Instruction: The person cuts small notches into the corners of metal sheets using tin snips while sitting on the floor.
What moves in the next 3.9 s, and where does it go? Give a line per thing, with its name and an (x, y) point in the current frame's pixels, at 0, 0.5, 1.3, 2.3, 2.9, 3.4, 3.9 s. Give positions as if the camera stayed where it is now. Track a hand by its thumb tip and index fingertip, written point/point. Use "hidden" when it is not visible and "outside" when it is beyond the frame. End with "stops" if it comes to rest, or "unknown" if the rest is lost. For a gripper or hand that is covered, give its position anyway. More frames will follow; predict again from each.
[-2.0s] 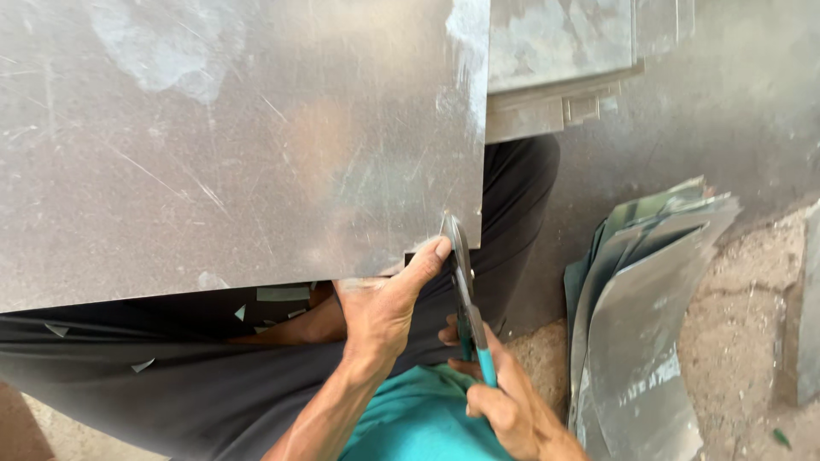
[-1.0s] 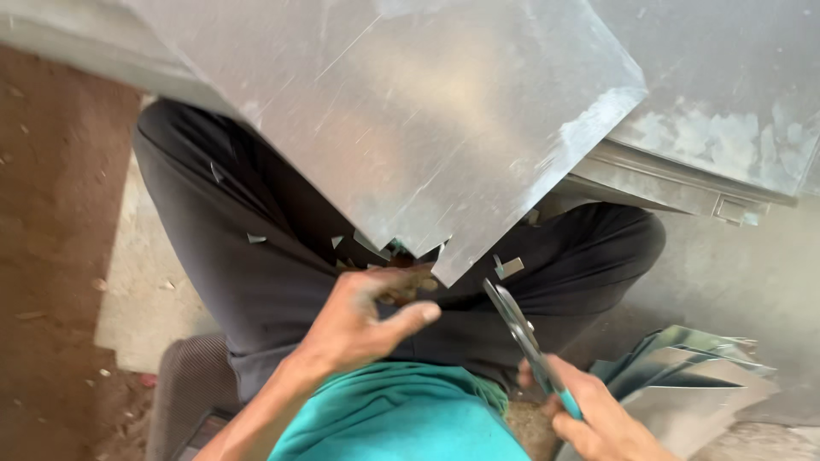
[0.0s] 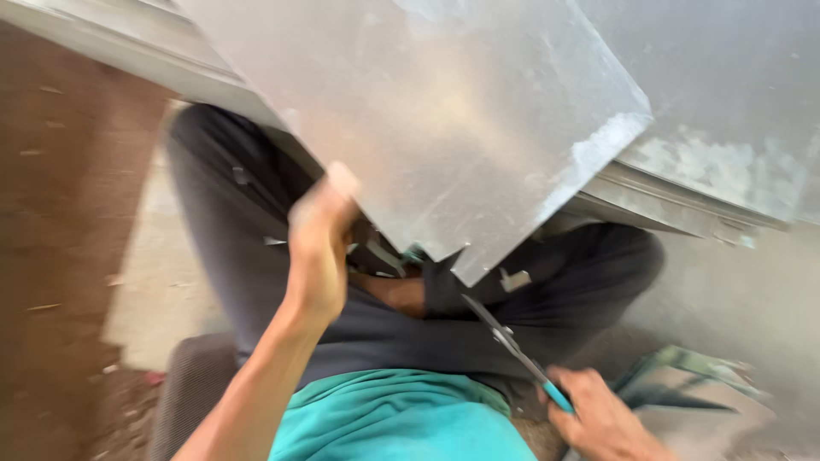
teal-handled tin snips: (518, 353) (510, 338) (428, 274) (554, 339) (545, 337) (561, 317) (553, 357)
galvanized metal sheet: (429, 109) (558, 8) (455, 50) (498, 148) (493, 151) (495, 115) (513, 105)
left hand: (346, 187)/(371, 205) (326, 166)/(337, 148) (356, 193)/(356, 163) (572, 270)/(563, 269) (563, 279)/(557, 276) (551, 253)/(544, 227) (563, 271)/(570, 259)
right hand: (561, 408)/(552, 392) (513, 387)/(507, 382) (442, 341)/(424, 317) (532, 406)/(524, 333) (528, 395)/(515, 353) (578, 367)/(588, 347) (527, 398)/(524, 388)

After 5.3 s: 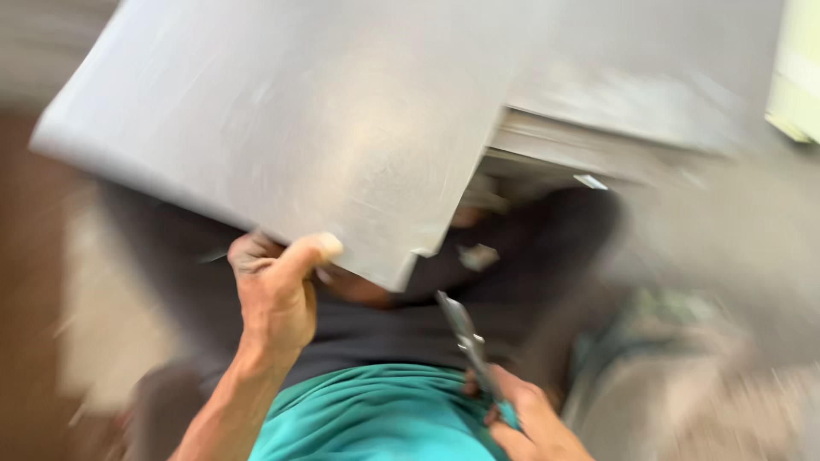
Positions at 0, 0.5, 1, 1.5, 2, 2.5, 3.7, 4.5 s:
teal-handled tin snips: (475, 356) (376, 310) (423, 314) (504, 365) (448, 361) (396, 330) (485, 397) (505, 406)
galvanized metal sheet: (295, 115) (217, 91) (265, 102) (407, 132) (456, 141) (431, 127) (586, 237) (648, 399)
galvanized metal sheet: (634, 70) (634, 70) (634, 70) (634, 70) (634, 70) (634, 70) (634, 70) (500, 35)
left hand: (342, 234)/(338, 231) (277, 276)/(252, 214) (329, 283)/(326, 241) (495, 292)/(487, 276) (328, 256)/(335, 242) (337, 273)/(303, 263) (487, 302)/(480, 324) (450, 113)/(432, 96)
right hand: (497, 429)/(475, 376) (417, 381)/(384, 312) (466, 376)/(462, 359) (501, 432)/(506, 408) (464, 432)/(468, 382) (433, 444)/(421, 429) outside (568, 436)/(579, 412)

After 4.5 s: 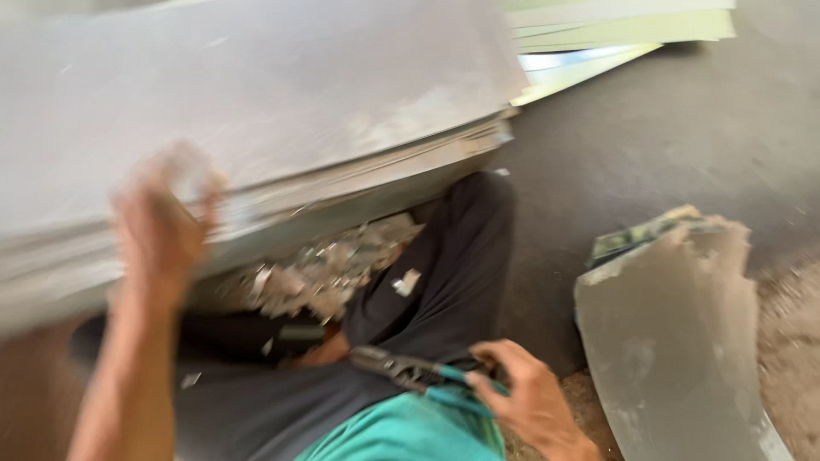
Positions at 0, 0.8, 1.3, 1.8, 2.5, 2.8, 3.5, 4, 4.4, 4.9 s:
teal-handled tin snips: (427, 376) (382, 329) (242, 341) (240, 323) (455, 337) (413, 338) (330, 322) (415, 308) (410, 297) (413, 289)
galvanized metal sheet: (256, 102) (187, 122) (202, 161) (177, 153) (244, 176) (278, 158) (297, 164) (268, 182) (251, 207) (257, 217)
left hand: (207, 170)/(191, 166) outside (78, 384)/(84, 370) (62, 383)/(44, 409) (218, 281)/(234, 305) (201, 288)/(215, 282) (173, 298)/(189, 291) (261, 246)/(264, 289) (349, 219)/(356, 216) (345, 219)/(352, 216)
right hand: (477, 370)/(482, 346) (396, 356)/(386, 357) (286, 348)/(273, 333) (287, 310)/(289, 310) (482, 366)/(478, 350) (440, 384)/(422, 364) (366, 357)/(368, 355) (431, 379)/(425, 359) (390, 356)/(390, 334) (401, 339)/(404, 341)

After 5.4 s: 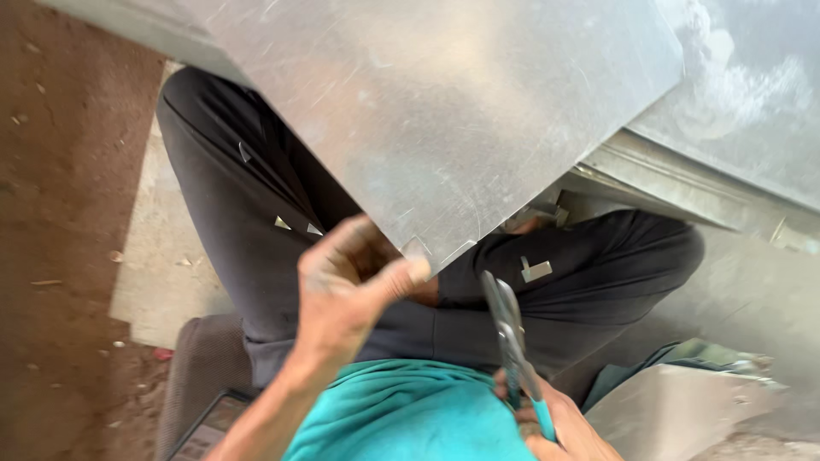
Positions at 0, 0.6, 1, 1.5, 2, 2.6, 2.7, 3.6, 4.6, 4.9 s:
teal-handled tin snips: (515, 352) (476, 324) (471, 314) (550, 348) (577, 340) (580, 330) (583, 328) (529, 334) (402, 274) (405, 274)
galvanized metal sheet: (442, 102) (425, 100) (419, 93) (435, 83) (543, 122) (526, 133) (525, 118) (442, 19) (447, 34) (427, 41)
left hand: (418, 270)/(410, 235) (397, 274)/(382, 212) (395, 272)/(367, 207) (407, 283)/(405, 245) (613, 277)/(611, 269) (613, 276)/(604, 273) (612, 277)/(604, 265) (537, 182)/(530, 207) (330, 194)/(338, 191) (318, 177)/(320, 174)
right hand: (536, 441)/(506, 378) (521, 416)/(480, 328) (488, 383)/(483, 352) (522, 402)/(514, 388) (541, 406)/(535, 340) (542, 379)/(532, 368) (544, 372)/(545, 359) (507, 398)/(504, 387) (411, 362)/(395, 308) (415, 344)/(408, 337)

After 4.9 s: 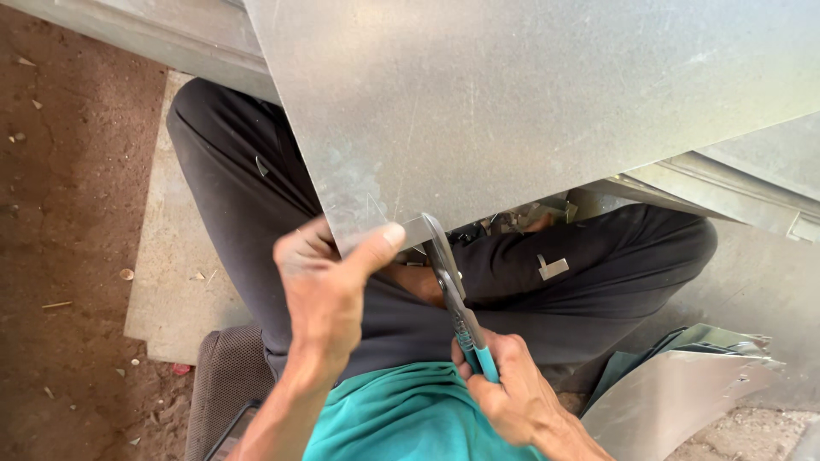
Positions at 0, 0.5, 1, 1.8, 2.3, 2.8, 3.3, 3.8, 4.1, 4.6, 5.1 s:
teal-handled tin snips: (457, 302) (529, 332) (572, 380) (572, 369) (578, 347) (529, 341) (567, 329) (521, 334) (485, 304) (493, 299) (523, 335)
galvanized metal sheet: (500, 96) (458, 139) (495, 186) (486, 181) (486, 182) (472, 140) (516, 102) (522, 106) (492, 102) (484, 100) (500, 106)
left hand: (392, 227)/(390, 220) (494, 249)/(479, 279) (585, 310)/(577, 299) (590, 312)/(586, 297) (583, 316)/(579, 311) (474, 281)/(459, 271) (533, 310)/(505, 276) (437, 316)/(385, 243) (409, 292)/(372, 227) (413, 293)/(378, 230) (478, 274)/(460, 228)
right hand: (471, 373)/(463, 365) (544, 408)/(526, 387) (560, 458)/(547, 385) (550, 427)/(538, 394) (545, 409)/(534, 387) (561, 396)/(570, 356) (572, 394)/(558, 387) (568, 420)/(516, 347) (540, 390)/(485, 316) (543, 369)/(530, 356) (541, 420)/(497, 346)

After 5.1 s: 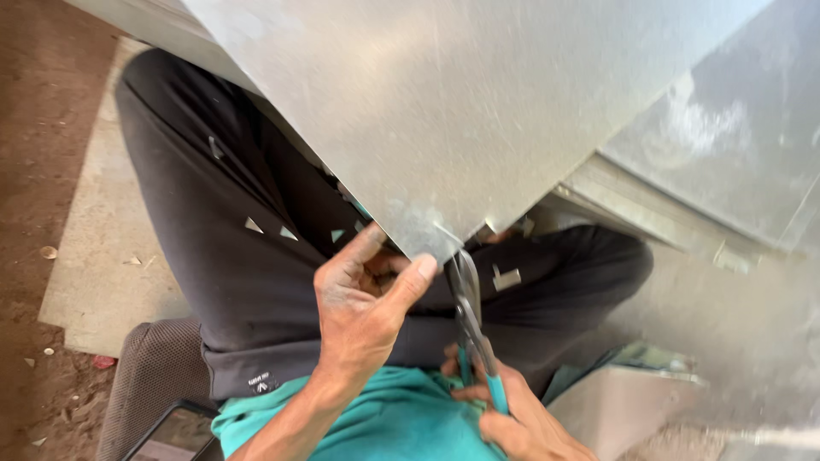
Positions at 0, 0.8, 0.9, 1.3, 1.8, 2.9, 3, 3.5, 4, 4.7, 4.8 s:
teal-handled tin snips: (475, 336) (472, 324) (473, 333) (500, 365) (509, 359) (580, 383) (562, 374) (560, 378) (553, 396) (472, 361) (469, 351)
galvanized metal sheet: (461, 100) (466, 107) (461, 111) (451, 104) (467, 104) (546, 168) (579, 179) (557, 167) (569, 175) (624, 207) (624, 201)
left hand: (429, 267)/(416, 220) (444, 272)/(439, 252) (443, 276)/(440, 261) (450, 255)/(442, 224) (455, 263)/(442, 262) (579, 308)/(580, 321) (605, 316)/(611, 328) (603, 313)/(594, 300) (437, 260)/(433, 242) (441, 301)/(396, 276) (439, 301)/(394, 275)
right hand: (485, 421)/(450, 346) (478, 395)/(471, 388) (487, 411)/(487, 401) (489, 425)/(492, 419) (499, 429)/(494, 421) (559, 457)/(547, 389) (541, 445)/(529, 421) (535, 441)/(531, 412) outside (493, 446)/(471, 401) (498, 430)/(487, 411)

